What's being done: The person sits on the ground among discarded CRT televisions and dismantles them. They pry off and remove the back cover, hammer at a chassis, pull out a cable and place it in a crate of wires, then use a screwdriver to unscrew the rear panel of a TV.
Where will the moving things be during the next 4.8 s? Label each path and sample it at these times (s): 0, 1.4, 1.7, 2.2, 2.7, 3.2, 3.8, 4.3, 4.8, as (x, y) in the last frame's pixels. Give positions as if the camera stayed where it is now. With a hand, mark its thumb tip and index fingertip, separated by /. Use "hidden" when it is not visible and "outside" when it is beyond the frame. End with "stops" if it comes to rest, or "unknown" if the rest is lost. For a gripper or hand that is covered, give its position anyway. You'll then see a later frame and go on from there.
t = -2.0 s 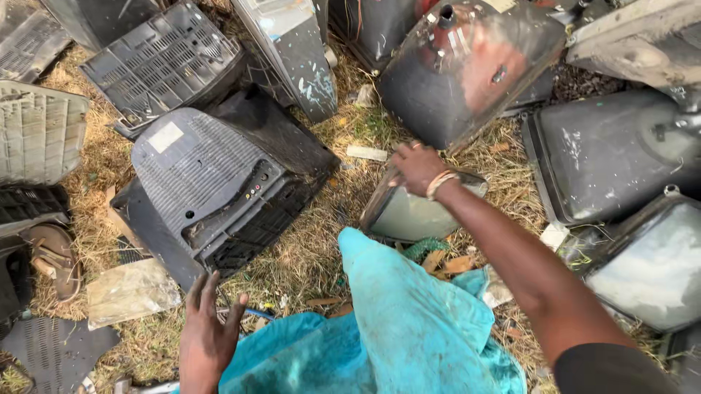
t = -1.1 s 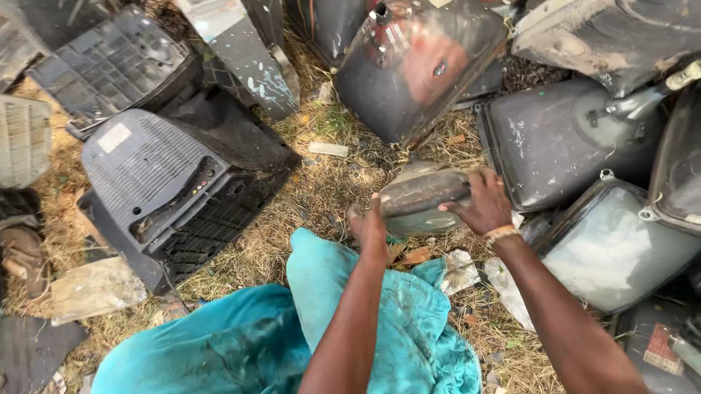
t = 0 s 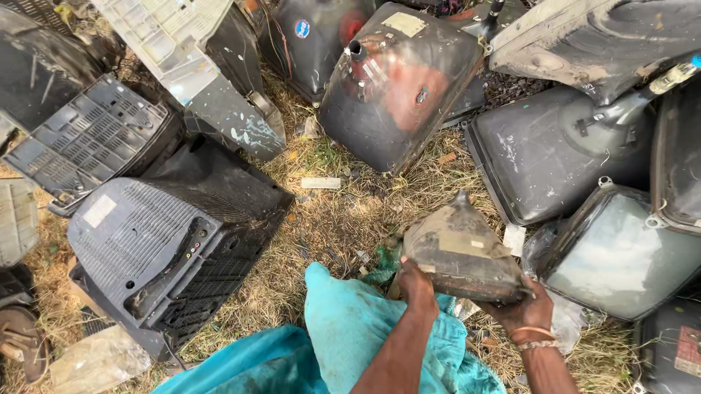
small dusty CRT tube: (462, 254) (431, 57) (428, 77) (435, 21) outside outside hidden hidden hidden
left hand: (402, 255)/(409, 263) (325, 141)/(318, 124) (338, 176)/(343, 175) (353, 125)/(349, 109) (249, 282)/(243, 265) (261, 325)/(242, 299) outside/(248, 383) (270, 387)/(255, 377) (251, 375)/(238, 372)
right hand: (522, 274)/(505, 268) (485, 105)/(487, 88) (478, 127)/(476, 119) (472, 70)/(463, 67) (412, 93)/(416, 86) (422, 249)/(420, 243) (349, 300)/(341, 286) (382, 368)/(369, 342) (365, 372)/(353, 349)

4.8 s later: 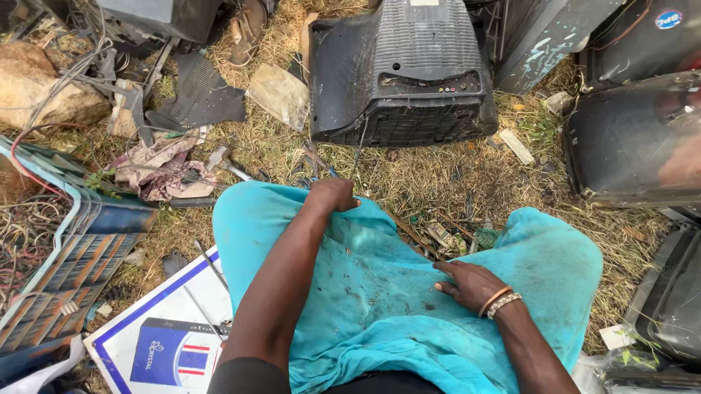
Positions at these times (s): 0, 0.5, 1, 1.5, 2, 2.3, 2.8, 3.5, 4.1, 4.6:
blue-handled metal snips: (318, 166) (318, 166) (326, 176) (292, 158) (259, 61) (412, 133) (507, 121) (410, 176) (397, 160) (405, 203)
black power cable: (360, 148) (360, 148) (360, 148) (360, 148) (360, 148) (360, 148) (360, 148) (355, 130) (358, 139) (332, 99)
left hand: (362, 206)/(349, 196) (324, 119)/(323, 115) (328, 191)/(313, 188) (289, 169)/(289, 170) (268, 94)/(275, 96) (390, 134)/(403, 144) (302, 84)/(270, 71) (353, 150)/(353, 150) (355, 162)/(353, 162) (332, 125)/(332, 127)
right hand: (438, 287)/(437, 267) (460, 299)/(457, 281) (460, 302)/(456, 287) (442, 273)/(435, 259) (435, 184)/(445, 150) (429, 145)/(420, 126) (508, 158)/(506, 127) (406, 197)/(410, 182) (393, 172)/(394, 178) (392, 215)/(405, 224)

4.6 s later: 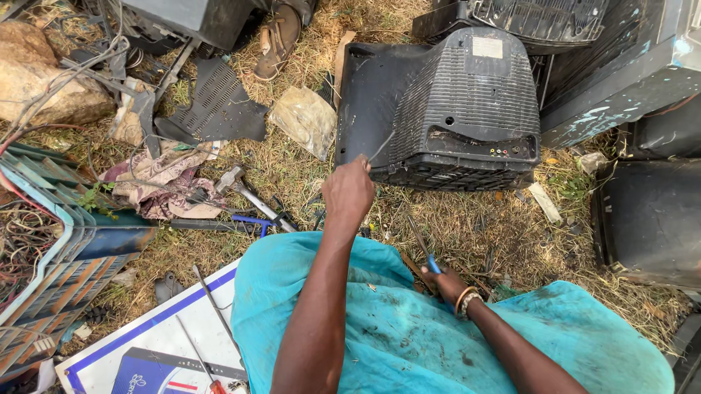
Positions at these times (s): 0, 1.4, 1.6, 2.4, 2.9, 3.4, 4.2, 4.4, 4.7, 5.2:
blue-handled metal snips: (427, 254) (308, 185) stops
black power cable: (378, 151) (492, 221) (507, 273) (504, 263) (508, 227) outside hidden hidden hidden hidden
left hand: (365, 167)/(363, 167) (484, 259)/(473, 248) (484, 253)/(482, 237) (489, 260)/(504, 251) (475, 249)/(481, 233) (16, 295)/outside (406, 165)/(393, 157) (432, 186)/(431, 168) (450, 179)/(459, 150) (440, 185)/(447, 175)
right hand: (412, 264)/(423, 272) (511, 238)/(503, 237) (519, 262)/(489, 282) (544, 244)/(522, 248) (566, 245)/(549, 259) (545, 226)/(519, 222) (510, 261)/(500, 257) (483, 209)/(498, 192) (474, 179)/(498, 149) (461, 195)/(483, 178)

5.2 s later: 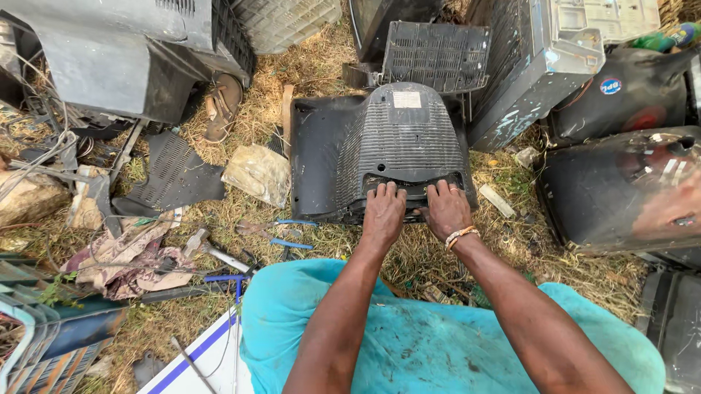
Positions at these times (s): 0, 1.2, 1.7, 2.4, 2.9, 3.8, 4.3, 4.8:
black CRT television with ribbed back cover: (383, 151) (387, 211) (389, 208) (384, 205) (389, 205) stops
black plastic TV front frame with vented base: (433, 57) (419, 80) (440, 87) (538, 156) (517, 214) (510, 207) stops
metal-handled hammer: (221, 255) (221, 255) (221, 255) (221, 255) (221, 255) (221, 255) (230, 260) (198, 265)
left hand: (396, 206)/(399, 196) (416, 237)/(399, 206) (415, 235)/(399, 205) (405, 225)/(389, 193) (412, 231)/(396, 197) (230, 219)/(234, 235) (254, 256)/(250, 271) (214, 263)/(219, 262)
right hand: (415, 211)/(431, 192) (434, 123)/(448, 90) (448, 126)/(460, 119) (536, 247)/(529, 228) (510, 255)/(500, 236) unknown

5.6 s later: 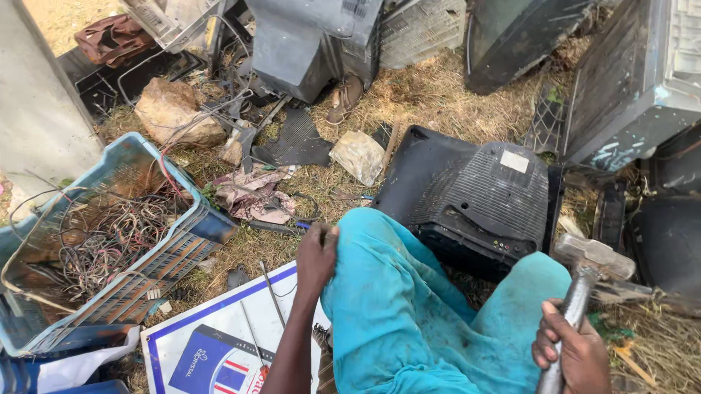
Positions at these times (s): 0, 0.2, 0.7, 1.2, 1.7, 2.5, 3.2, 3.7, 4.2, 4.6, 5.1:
black plastic TV front frame with vented base: (597, 224) (597, 224) (597, 224) (594, 234) (601, 262) (609, 282) (620, 289) (616, 289) (616, 283) stops
metal-handled hammer: (578, 295) (632, 345) outside outside outside (589, 306) (584, 325) outside (558, 336) outside (540, 334)
left hand: (338, 227)/(333, 232) (298, 231)/(293, 238) (305, 196)/(292, 191) (554, 183)/(549, 152) (562, 242)/(570, 219) (575, 300)/(594, 244) (584, 309)/(610, 256) (582, 306)/(612, 254) (582, 298)/(607, 246) (580, 299)/(604, 248) (576, 296)/(602, 243)
right hand: (550, 310)/(550, 304) (601, 350)/(600, 345) outside outside outside (580, 313)/(581, 323) (579, 329)/(584, 338) (686, 347)/(671, 346) (556, 335)/(549, 346) outside/(675, 358) (538, 329)/(528, 345)

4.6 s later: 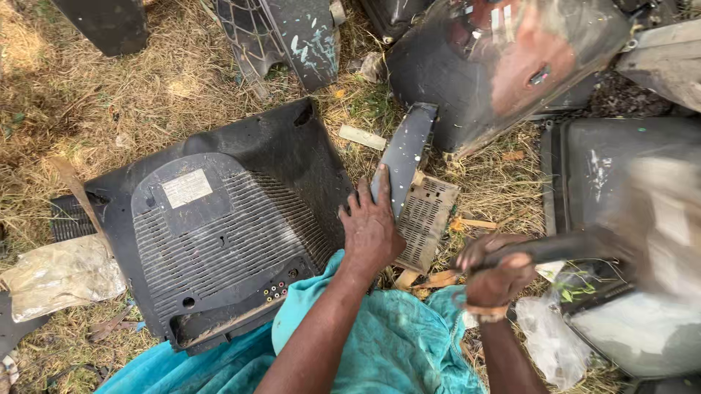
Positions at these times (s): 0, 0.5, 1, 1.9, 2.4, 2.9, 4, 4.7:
black plastic TV front frame with vented base: (409, 188) (407, 188) (409, 187) (421, 202) (405, 197) (413, 199) stops
metal-handled hammer: (592, 243) (399, 262) (597, 272) (431, 216) (424, 219) (453, 221) (578, 213) (609, 220)
left hand: (393, 236)/(377, 168) (388, 237)/(370, 167) (388, 234)/(372, 165) (401, 251)/(387, 184) (387, 235)/(373, 172) (393, 243)/(385, 180) (393, 241)/(377, 173) (393, 236)/(375, 173)
right hand: (506, 254)/(483, 250) (393, 263)/(398, 280) (505, 258)/(481, 241) (427, 226)/(423, 253) (410, 235)/(425, 247) (438, 247)/(437, 260) (513, 248)/(503, 238) (554, 248)/(530, 241)

